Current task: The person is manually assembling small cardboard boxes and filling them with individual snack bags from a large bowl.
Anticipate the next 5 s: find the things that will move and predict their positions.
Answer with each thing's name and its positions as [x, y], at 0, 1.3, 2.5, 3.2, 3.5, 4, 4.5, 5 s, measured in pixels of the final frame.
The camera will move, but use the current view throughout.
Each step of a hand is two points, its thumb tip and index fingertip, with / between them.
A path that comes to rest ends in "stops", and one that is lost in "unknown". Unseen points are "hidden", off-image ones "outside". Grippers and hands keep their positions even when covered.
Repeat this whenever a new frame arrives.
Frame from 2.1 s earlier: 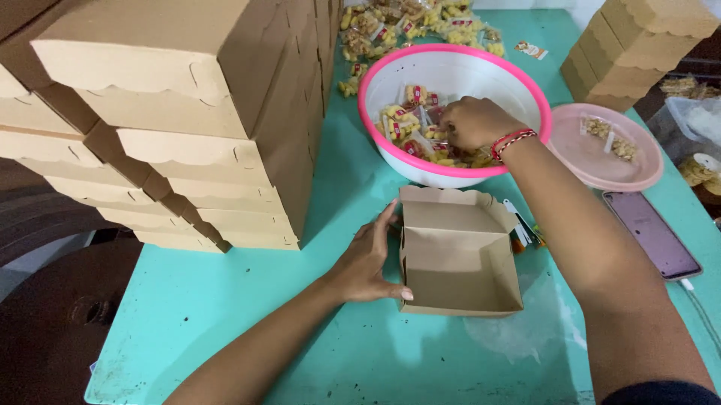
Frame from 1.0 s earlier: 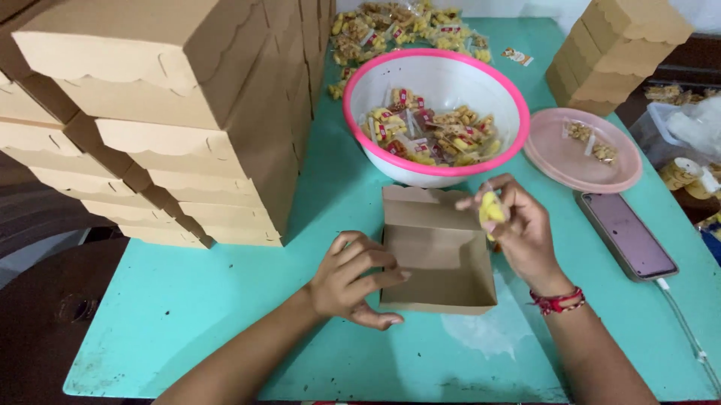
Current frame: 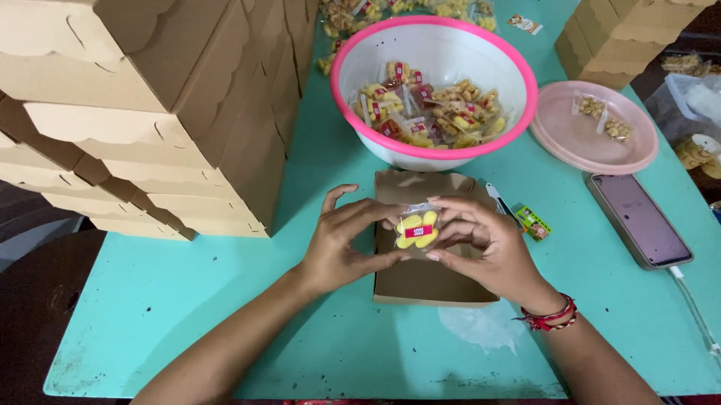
bag of yellow snacks with red label: [417, 230] [420, 236] [420, 245] [423, 244] [426, 242] [422, 247] [422, 259] [415, 263]
left hand: [409, 252]/[404, 210] [408, 265]/[408, 210] [414, 279]/[411, 218] [408, 276]/[412, 217] [403, 273]/[414, 217] [378, 232]/[375, 189] [387, 233]/[388, 187] [390, 235]/[372, 179]
right hand: [433, 257]/[434, 201] [438, 269]/[435, 205] [435, 287]/[434, 221] [440, 283]/[438, 219] [443, 279]/[437, 214] [443, 271]/[429, 220] [438, 280]/[429, 245] [426, 313]/[414, 283]

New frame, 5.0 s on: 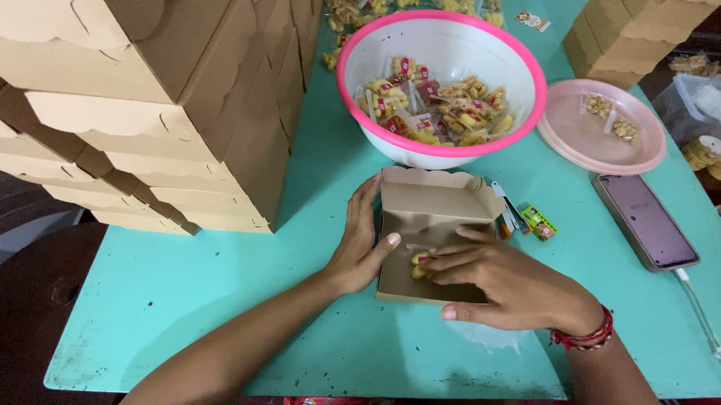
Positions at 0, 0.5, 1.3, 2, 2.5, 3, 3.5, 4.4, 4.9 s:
bag of yellow snacks with red label: [421, 262] [404, 253] [391, 248] [398, 249] stops
bag of orange snacks with red label: hidden hidden hidden hidden [470, 105] [459, 105] [463, 146] [420, 225] [418, 230]
left hand: [397, 233]/[379, 177] [383, 231]/[382, 177] [372, 223]/[384, 178] [370, 221]/[372, 174] [367, 215]/[373, 177] [369, 214]/[373, 176] [369, 219]/[365, 174] [409, 230]/[403, 222] [409, 232]/[401, 226]
right hand: [434, 313]/[421, 283] [410, 320]/[402, 266] [399, 314]/[387, 263] [425, 272]/[396, 246] [482, 118]/[468, 104] [471, 116]/[470, 99] [466, 159]/[480, 102] [431, 222]/[428, 208] [436, 214]/[431, 215]

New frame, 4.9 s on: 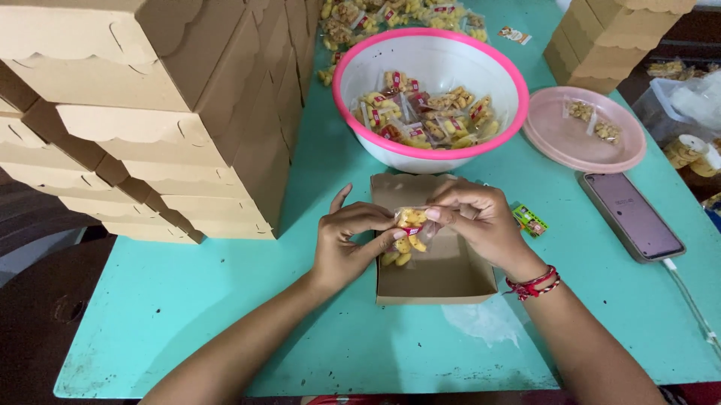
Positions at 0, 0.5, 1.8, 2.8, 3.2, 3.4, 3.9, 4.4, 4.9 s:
bag of orange snacks with red label: [411, 228] [411, 221] [413, 237] [404, 203] [405, 207] [407, 207] [426, 202] [427, 255] [420, 255]
left hand: [403, 231]/[395, 226] [413, 243]/[401, 221] [414, 250]/[401, 234] [396, 227]/[390, 216] [406, 232]/[394, 219] [406, 235]/[394, 217] [383, 224]/[368, 176] [390, 228]/[372, 179] [392, 229]/[373, 180]
right hand: [427, 213]/[423, 214] [432, 205]/[426, 203] [428, 221]/[429, 221] [404, 239]/[424, 166] [400, 238]/[409, 178] [405, 236]/[413, 177] [429, 231]/[428, 174] [434, 283]/[420, 233] [432, 271]/[413, 243]

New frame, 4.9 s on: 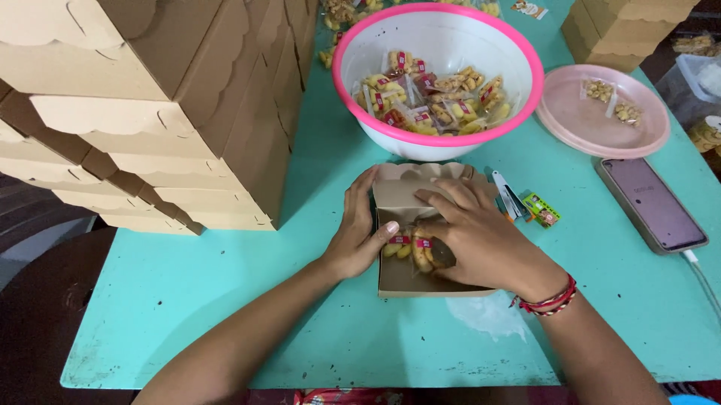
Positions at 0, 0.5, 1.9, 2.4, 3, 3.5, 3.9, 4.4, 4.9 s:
small clear bag of nuts: [625, 113] [625, 113] [625, 113] [625, 113] [625, 113] [625, 113] [633, 113] [658, 101] [562, 121]
left hand: [394, 222]/[376, 169] [395, 222]/[378, 170] [399, 222]/[383, 171] [398, 222]/[382, 171] [397, 224]/[381, 172] [378, 222]/[373, 171] stops
right hand: [437, 265]/[417, 235] [434, 269]/[417, 230] [437, 268]/[419, 232] [436, 266]/[417, 229] [438, 270]/[414, 224] [643, 107]/[637, 89] [644, 135]/[628, 102] [658, 106]/[647, 100] [570, 114]/[576, 108]

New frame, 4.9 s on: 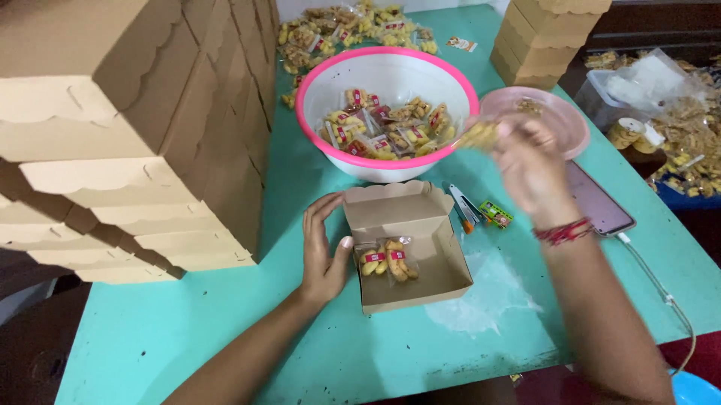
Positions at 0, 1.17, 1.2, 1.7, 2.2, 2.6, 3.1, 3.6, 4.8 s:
small clear bag of nuts: [479, 135] [385, 230] [385, 231] [380, 233] [377, 232] [373, 232] [378, 233] [380, 233] [381, 241]
left hand: [350, 236]/[344, 198] [382, 242]/[374, 238] [383, 243]/[374, 237] [381, 242]/[368, 235] [382, 236]/[376, 243] [380, 236]/[375, 247] [382, 240]/[367, 244] [378, 242]/[371, 241] [380, 248]/[366, 249]
right hand: [493, 127]/[496, 123] [397, 248]/[398, 237] [397, 248]/[398, 238] [390, 253]/[392, 243] [388, 252]/[392, 242] [392, 247]/[393, 241] [397, 247]/[404, 246] [399, 247]/[405, 247] [400, 239]/[395, 232]

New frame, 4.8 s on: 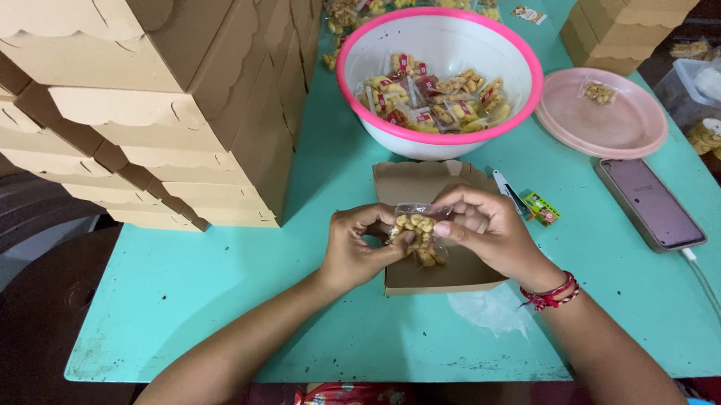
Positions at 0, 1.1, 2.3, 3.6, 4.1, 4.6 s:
brown cardboard box with scalloped lid: [440, 237] [440, 237] [440, 237] [447, 267] [423, 242] [410, 233]
small clear bag of nuts: [416, 225] [428, 219] [458, 246] [445, 293] stops
left hand: [412, 232]/[397, 232] [407, 217]/[409, 214] [371, 184]/[351, 174] [361, 227]/[363, 199] [352, 174]/[355, 164] [339, 187]/[362, 177]
right hand: [436, 226]/[431, 218] [443, 212]/[445, 211] [459, 273]/[445, 226] [484, 197]/[474, 195] [484, 193]/[470, 170] [490, 193]/[470, 181]

